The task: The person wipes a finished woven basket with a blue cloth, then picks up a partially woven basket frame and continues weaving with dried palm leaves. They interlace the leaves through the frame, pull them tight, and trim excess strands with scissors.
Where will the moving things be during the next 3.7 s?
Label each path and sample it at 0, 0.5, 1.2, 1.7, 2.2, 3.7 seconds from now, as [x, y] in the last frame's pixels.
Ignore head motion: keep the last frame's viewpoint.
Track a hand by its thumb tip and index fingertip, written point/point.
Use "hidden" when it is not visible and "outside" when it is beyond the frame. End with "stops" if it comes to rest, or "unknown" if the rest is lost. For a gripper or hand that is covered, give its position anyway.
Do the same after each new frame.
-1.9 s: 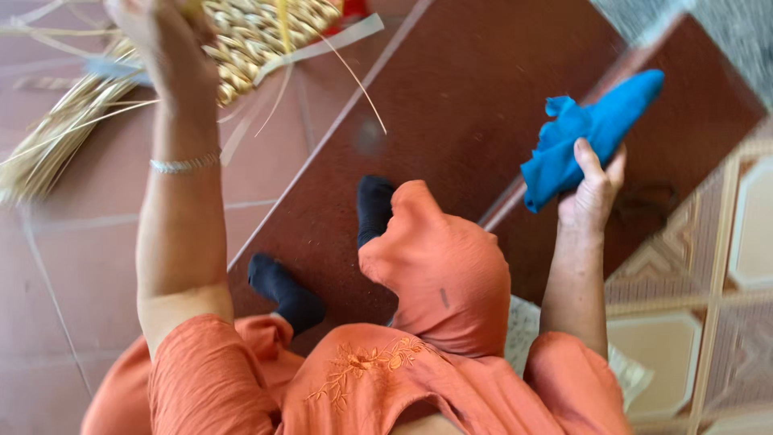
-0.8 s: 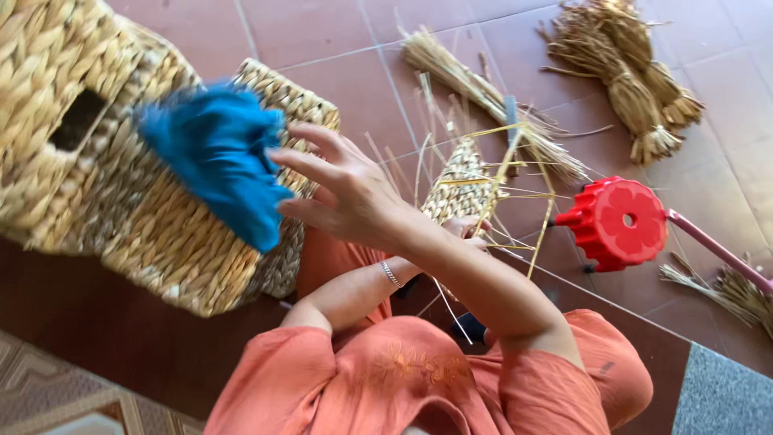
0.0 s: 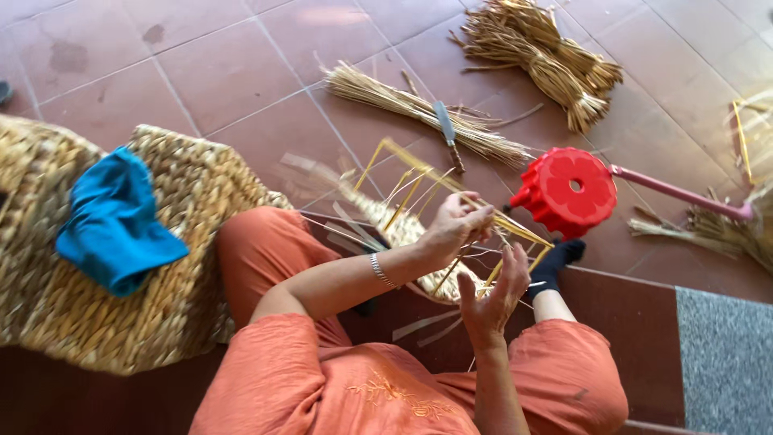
partially woven basket frame: [423, 230] [422, 219] [441, 230] [453, 253] [464, 249] [513, 271]
left hand: [489, 211]/[482, 199] [494, 240]/[483, 224] [349, 198]/[335, 180] [386, 211]/[381, 207] [375, 205]/[384, 201] [454, 252]/[461, 272]
right hand: [457, 274]/[501, 248] [447, 281]/[462, 270] [521, 262]/[527, 258] [522, 300]/[524, 292] [573, 304]/[575, 287] [474, 320]/[491, 311]

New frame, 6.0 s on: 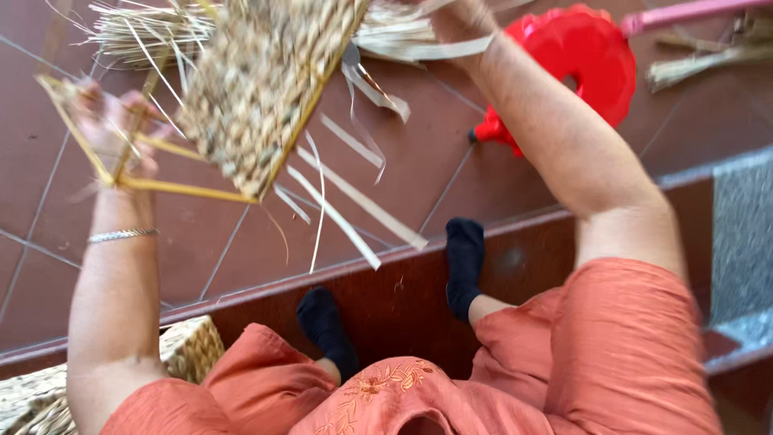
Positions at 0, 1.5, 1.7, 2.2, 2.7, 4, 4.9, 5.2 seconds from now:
partially woven basket frame: [248, 91] [277, 182] [277, 193] [277, 204] [272, 194] [256, 73] [397, 210] [436, 302]
loose dried leaf strand: hidden outside outside outside outside outside [609, 314] [600, 322]
left hand: [96, 70]/[88, 64] [225, 231]/[237, 229] [235, 242]/[245, 241] [237, 247]/[247, 246] [222, 239]/[229, 240] [96, 93]/[114, 101] [168, 292]/[156, 260] [254, 433]/[253, 385]

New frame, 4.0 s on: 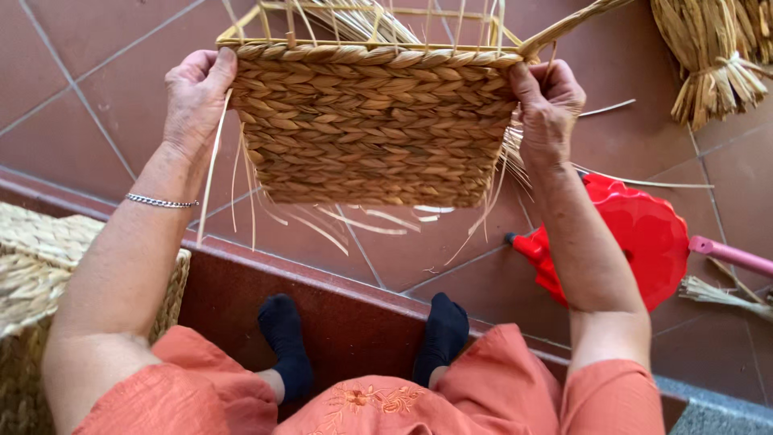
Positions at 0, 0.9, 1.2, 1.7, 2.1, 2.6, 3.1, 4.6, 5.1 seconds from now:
partially woven basket frame: [372, 115] [434, 405] outside outside [383, 405] [384, 416] [390, 405] outside outside
loose dried leaf strand: [552, 54] outside outside outside outside outside outside outside outside
left hand: [229, 52]/[239, 63] [203, 343]/[216, 325] outside outside [276, 389]/[278, 380] [283, 419]/[281, 407] [290, 398]/[292, 385] outside outside
right hand: [519, 66]/[523, 82] [700, 422]/[744, 430] outside outside outside outside outside outside outside

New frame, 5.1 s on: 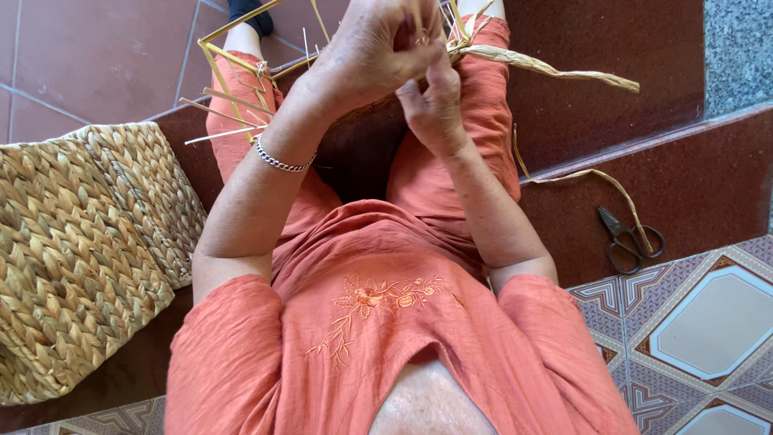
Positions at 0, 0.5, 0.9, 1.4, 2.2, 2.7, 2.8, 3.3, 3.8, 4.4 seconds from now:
partially woven basket frame: [332, 73] [342, 80] [349, 87] [355, 80] [348, 71] [361, 72] [360, 72] [356, 68] [343, 77] [345, 69]
left hand: [434, 47]/[419, 39] [386, 73]/[378, 66] [398, 106]/[394, 96] [372, 104]/[375, 78] [422, 73]/[422, 68] [379, 33]/[394, 32] unknown
right hand: [393, 74]/[404, 43] [412, 74]/[415, 67] [421, 77]/[426, 76] [440, 76]/[446, 82] [435, 80]/[441, 78] [464, 55]/[477, 28] [451, 69]/[471, 34] [472, 59]/[503, 25] [421, 51]/[427, 34] [430, 44]/[439, 22]

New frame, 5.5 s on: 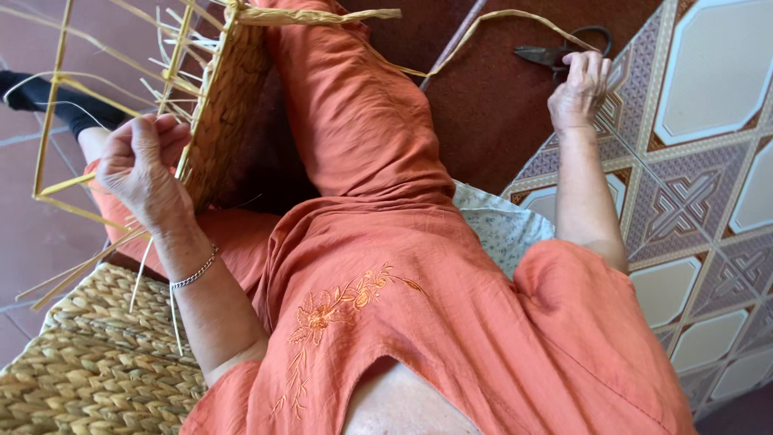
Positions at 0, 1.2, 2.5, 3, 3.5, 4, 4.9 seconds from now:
partially woven basket frame: [193, 103] [179, 100] [182, 85] [192, 89] [188, 79] [198, 75] [219, 76]
dark metal scissors: [563, 56] [513, 88] [187, 113] [386, 79] [366, 131] stops
left hand: [139, 118]/[149, 118] [156, 105]/[169, 107] [163, 97]/[176, 99] [264, 204]/[243, 190] [178, 176]/[129, 165] [225, 160]/[190, 147] [235, 150]/[215, 143]
right hand: [575, 80]/[568, 64] [531, 94]/[537, 85] [233, 95]/[244, 102] [438, 83]/[438, 44] [446, 75]/[449, 50] [193, 142]/[172, 138] [254, 163]/[267, 174]

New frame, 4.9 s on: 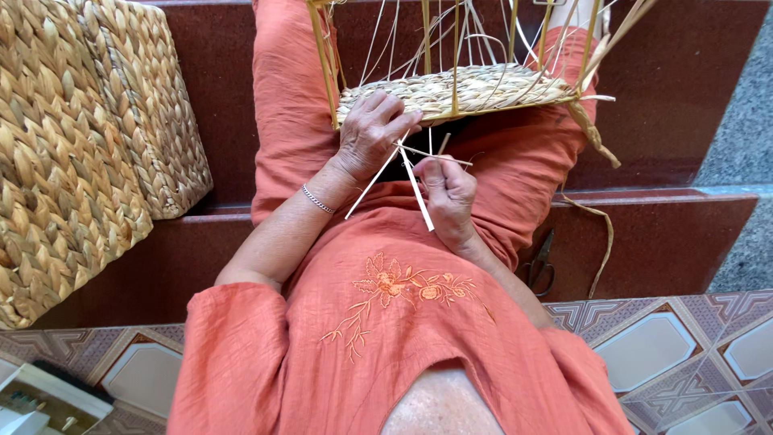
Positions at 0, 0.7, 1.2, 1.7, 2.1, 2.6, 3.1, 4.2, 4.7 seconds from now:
partially woven basket frame: [457, 79] [457, 64] [465, 59] [454, 71] [459, 72] [455, 72] [455, 73] [464, 66] [458, 47]
left hand: [416, 133]/[417, 117] [418, 108]/[413, 99] [416, 89]/[407, 87] [361, 152]/[358, 95] [361, 120]/[357, 108] [356, 125]/[349, 111] [353, 132]/[354, 115] [369, 122]/[363, 117] [359, 85]/[358, 79]
right hand: [427, 162]/[418, 173] [435, 42]/[419, 53] outside [444, 120]/[455, 112] [380, 125]/[368, 107] [356, 123]/[349, 110] [375, 125]/[363, 123] [367, 78]/[357, 71] [394, 113]/[395, 91]

